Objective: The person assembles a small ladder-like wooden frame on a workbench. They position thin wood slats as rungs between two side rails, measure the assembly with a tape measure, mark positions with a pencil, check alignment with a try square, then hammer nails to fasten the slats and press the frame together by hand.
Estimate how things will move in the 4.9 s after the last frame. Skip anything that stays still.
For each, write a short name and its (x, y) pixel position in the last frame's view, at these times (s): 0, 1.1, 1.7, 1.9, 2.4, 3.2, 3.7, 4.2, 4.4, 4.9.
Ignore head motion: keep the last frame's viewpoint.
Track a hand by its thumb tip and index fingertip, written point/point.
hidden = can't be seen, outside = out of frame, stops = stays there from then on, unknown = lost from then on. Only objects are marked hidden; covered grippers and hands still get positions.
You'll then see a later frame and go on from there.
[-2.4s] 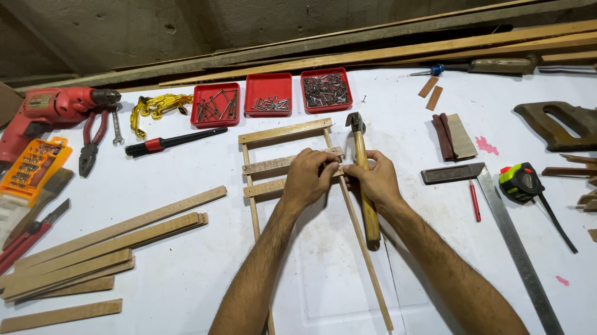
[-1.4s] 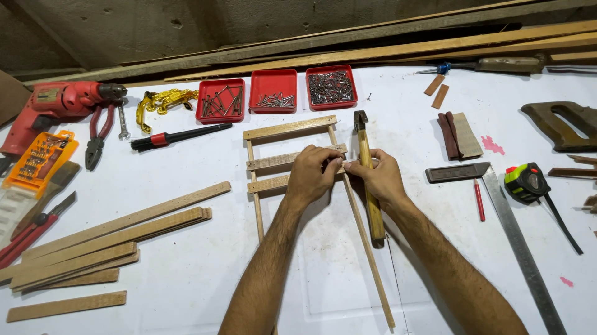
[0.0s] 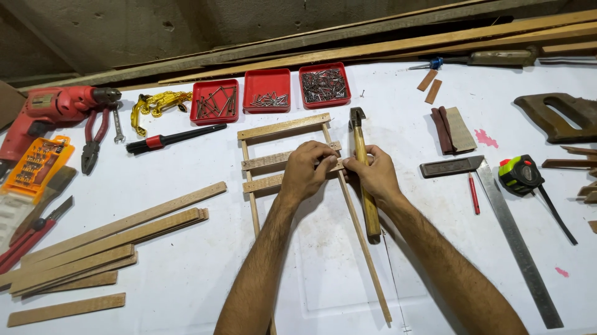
claw hammer with wooden handle: (362, 157) (364, 154) (372, 171) (370, 171) (367, 175) (364, 173) (359, 173) (361, 168) (362, 169) (378, 168)
right hand: (347, 160)/(353, 153) (350, 157)/(354, 153) (365, 182)/(366, 177) (363, 183)/(365, 179) (360, 189)/(365, 188) (357, 185)/(360, 179) (357, 187)/(364, 187) (358, 186)/(364, 184) (358, 184)/(364, 182) (375, 184)/(385, 172)

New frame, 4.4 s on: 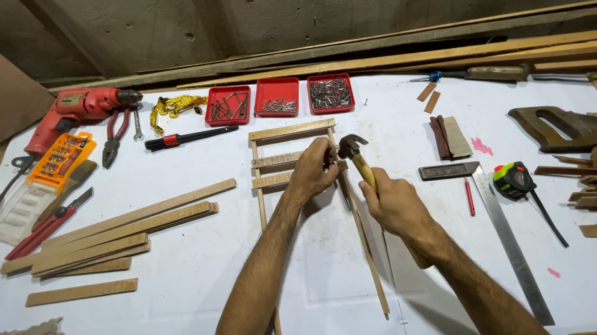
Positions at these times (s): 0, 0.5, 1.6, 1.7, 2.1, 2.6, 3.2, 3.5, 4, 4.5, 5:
claw hammer with wooden handle: (367, 173) (383, 173) (395, 191) stops
left hand: (333, 163)/(330, 155) (334, 164)/(339, 154) (344, 136)/(339, 130) (340, 122)/(336, 116) (322, 93)/(322, 80) (321, 90)/(318, 86) (323, 88)/(319, 83) (317, 90)/(320, 81) (313, 106)/(318, 102) (320, 107)/(317, 104) (323, 102)/(321, 99)
right hand: (363, 184)/(368, 183) (379, 185)/(389, 174) (353, 137)/(358, 125) (348, 120)/(353, 109) (330, 92)/(331, 84) (329, 94)/(332, 91) (327, 90)/(331, 84) (332, 87)/(335, 88) (333, 104)/(331, 100) (328, 103)/(332, 101) (329, 103)/(336, 97)

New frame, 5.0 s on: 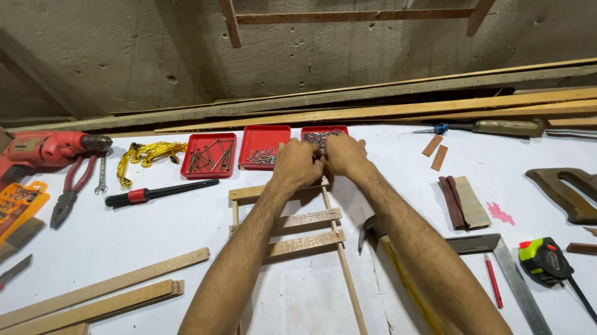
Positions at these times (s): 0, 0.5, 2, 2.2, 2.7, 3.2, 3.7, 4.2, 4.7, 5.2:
claw hammer with wooden handle: (394, 259) (394, 259) (302, 236) (298, 236) stops
ladder-like wooden frame: (291, 245) (291, 245) (300, 241) stops
left hand: (319, 163)/(317, 158) (335, 160)/(334, 155) (233, 252)/(233, 250) (230, 249)/(231, 248) (232, 249)/(233, 250) (230, 240)/(232, 233) (231, 240)/(234, 237) (234, 242)/(237, 238) (233, 247)/(234, 243) (230, 248)/(231, 244)
right hand: (326, 161)/(333, 154) (341, 159)/(343, 163) (271, 256)/(281, 237) (268, 256)/(279, 237) (272, 258)/(279, 240) stops

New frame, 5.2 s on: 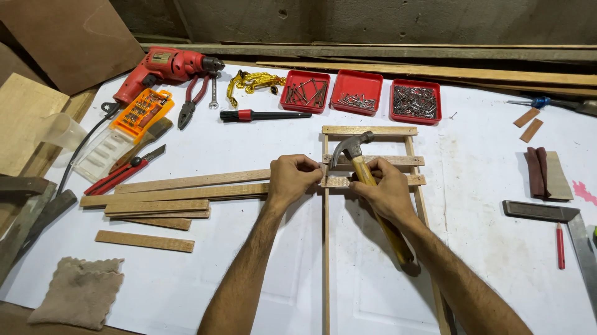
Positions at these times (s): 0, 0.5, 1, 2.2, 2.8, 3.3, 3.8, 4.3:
claw hammer with wooden handle: (368, 180) (368, 181) (368, 178) (366, 180) (366, 182) (365, 182) (366, 180) (362, 193)
left hand: (319, 170)/(319, 167) (324, 169)/(324, 164) (325, 170)/(325, 166) (329, 172)/(328, 170) (323, 177)/(324, 163) stops
right hand: (352, 185)/(362, 174) (354, 185)/(362, 174) (353, 185)/(362, 173) (352, 186)/(363, 174) (352, 187)/(364, 174) (352, 187)/(364, 176) (353, 186)/(362, 175) (350, 192)/(357, 193)

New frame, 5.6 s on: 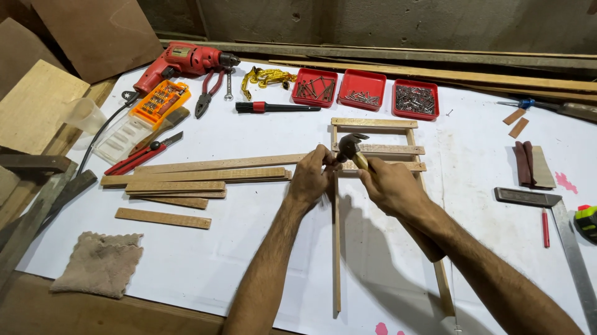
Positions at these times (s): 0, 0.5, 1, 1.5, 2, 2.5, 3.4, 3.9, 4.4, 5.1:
claw hammer with wooden handle: (369, 174) (371, 173) (369, 175) (368, 176) (368, 174) (428, 173) (460, 190) stops
ladder-like wooden frame: (379, 169) (380, 170) (378, 170) (379, 169) (379, 168) (381, 173) (383, 167) (363, 183) (353, 184) (356, 186)
left hand: (339, 163)/(330, 163) (336, 167)/(328, 153) (337, 167)/(327, 153) (337, 168)/(328, 153) (337, 167)/(328, 154) (360, 180)/(369, 163) (382, 170)/(398, 162) (367, 183)/(376, 180) (359, 173)/(325, 149) (361, 176)/(329, 150)
right hand: (361, 172)/(369, 179) (362, 171)/(365, 166) (360, 175)/(364, 177) (360, 176)/(368, 181) (361, 173)/(366, 176) (417, 174)/(424, 165) (470, 173)/(474, 169) (431, 190)/(436, 180) (418, 184)/(422, 182) (419, 183)/(422, 179)

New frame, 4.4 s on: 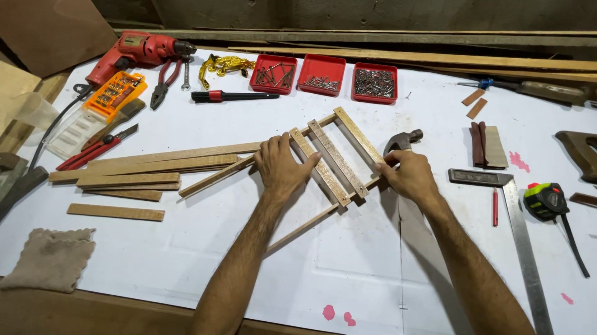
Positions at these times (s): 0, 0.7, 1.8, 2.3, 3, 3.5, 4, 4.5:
claw hammer with wooden handle: (407, 167) (407, 167) (407, 167) (427, 173) (379, 114) (297, 98) (291, 95) (303, 102)
ladder-like wooden frame: (315, 169) (318, 170) (318, 171) (323, 176) (340, 172) (334, 178) stops
left hand: (319, 158)/(286, 135) (321, 160)/(289, 135) (321, 159)/(289, 137) (287, 154)/(281, 155) (298, 146)/(301, 140) (298, 155)/(299, 146) (306, 160)/(296, 146) (300, 157)/(297, 151)
right hand: (379, 166)/(384, 165) (380, 166)/(385, 161) (387, 163)/(394, 157) (419, 169)/(430, 153) (360, 104)/(363, 109) (283, 100)/(295, 107) (277, 98)/(288, 109) (288, 105)/(301, 113)

